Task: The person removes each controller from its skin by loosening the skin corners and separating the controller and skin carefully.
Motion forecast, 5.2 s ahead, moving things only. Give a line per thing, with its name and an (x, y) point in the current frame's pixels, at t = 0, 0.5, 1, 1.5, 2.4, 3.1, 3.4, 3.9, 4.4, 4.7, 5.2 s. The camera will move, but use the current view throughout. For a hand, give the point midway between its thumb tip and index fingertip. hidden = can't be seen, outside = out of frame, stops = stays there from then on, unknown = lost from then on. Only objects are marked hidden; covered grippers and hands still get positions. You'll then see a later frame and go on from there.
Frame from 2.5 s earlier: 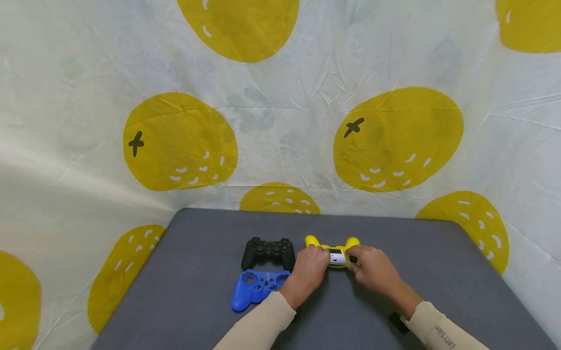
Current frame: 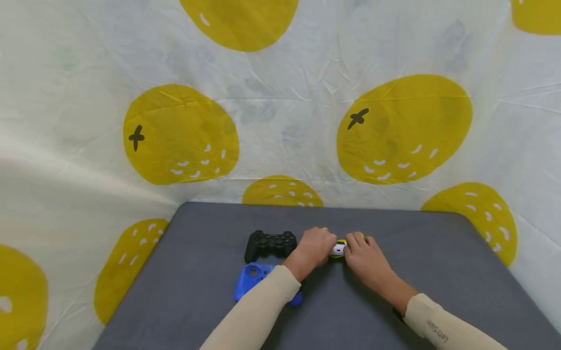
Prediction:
yellow silicone controller skin: (341, 241) (353, 244) (352, 243) (348, 242) (348, 242) (348, 240) (349, 241) (348, 241) (338, 241) (335, 240) (345, 241)
right hand: (358, 255) (380, 262) (375, 263) (358, 258) (360, 255) stops

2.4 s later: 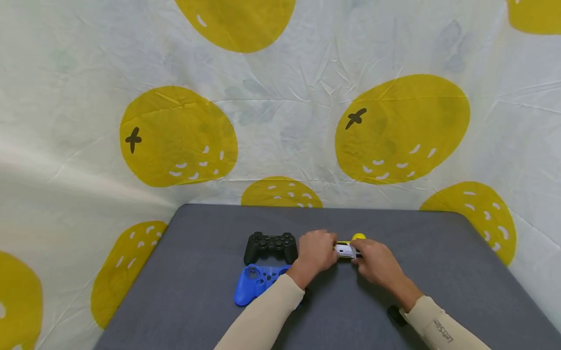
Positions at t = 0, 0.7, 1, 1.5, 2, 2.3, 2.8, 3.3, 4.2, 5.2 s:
yellow silicone controller skin: (347, 242) (347, 241) (348, 241) (348, 242) (337, 242) (334, 240) (344, 241) (324, 239) (320, 242) (343, 255)
left hand: (340, 250) (338, 251) (342, 250) (342, 254) (328, 247) (325, 250) (339, 255) (323, 257) (328, 250) (336, 252)

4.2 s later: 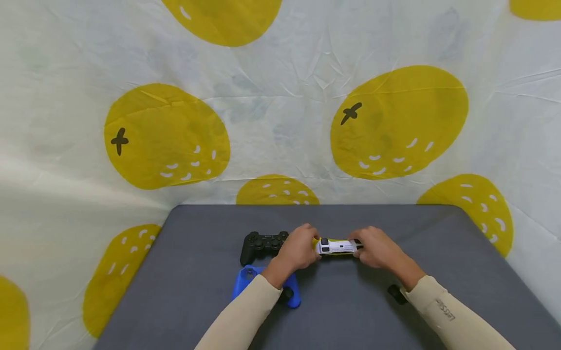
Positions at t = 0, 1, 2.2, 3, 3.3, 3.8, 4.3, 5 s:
white game controller: (338, 247) (340, 246) (342, 236) (341, 225) (342, 222) (342, 215) (344, 214) (344, 207)
yellow silicone controller skin: (317, 241) (341, 253) (342, 245) (342, 235) (342, 232) (343, 224) (345, 222) (345, 215)
left hand: (325, 249) (334, 250) (335, 239) (334, 226) (334, 225) (336, 217) (338, 214) (329, 210)
right hand: (357, 249) (359, 247) (362, 239) (365, 227) (368, 228) (372, 221) (376, 219) (375, 215)

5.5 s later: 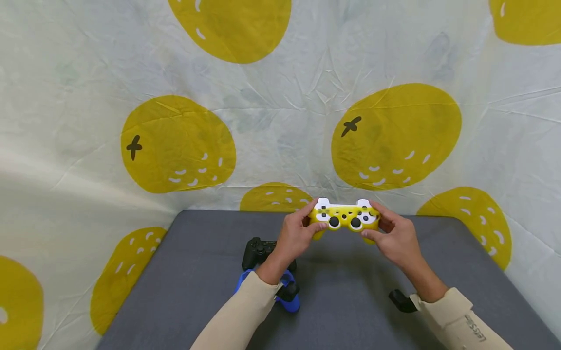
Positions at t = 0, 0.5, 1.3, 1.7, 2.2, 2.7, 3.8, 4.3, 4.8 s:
white game controller: (343, 211) (342, 212) (343, 218) (343, 221) (343, 225) (342, 231) (342, 241) (341, 244) (340, 248)
yellow silicone controller skin: (345, 217) (343, 218) (344, 224) (344, 226) (344, 230) (343, 235) (343, 246) (343, 249) (342, 253)
left hand: (328, 212) (328, 212) (329, 219) (329, 220) (330, 226) (330, 231) (330, 242) (329, 245) (329, 253)
right hand: (371, 217) (370, 218) (370, 224) (369, 227) (369, 232) (368, 237) (365, 248) (365, 251) (364, 256)

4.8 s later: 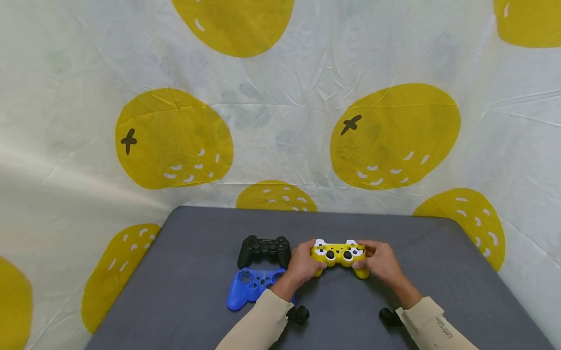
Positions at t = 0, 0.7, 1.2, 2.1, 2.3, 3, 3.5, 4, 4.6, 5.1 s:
white game controller: (337, 248) (336, 247) (336, 247) (332, 247) (332, 248) (322, 245) (324, 247) (322, 246) (335, 248) (336, 250)
yellow silicone controller skin: (338, 253) (337, 253) (338, 253) (336, 254) (337, 256) (327, 258) (334, 257) (325, 257) (336, 259) (337, 262)
right hand: (361, 256) (363, 259) (361, 260) (354, 252) (352, 258) (336, 254) (338, 252) (337, 256) (360, 265) (364, 268)

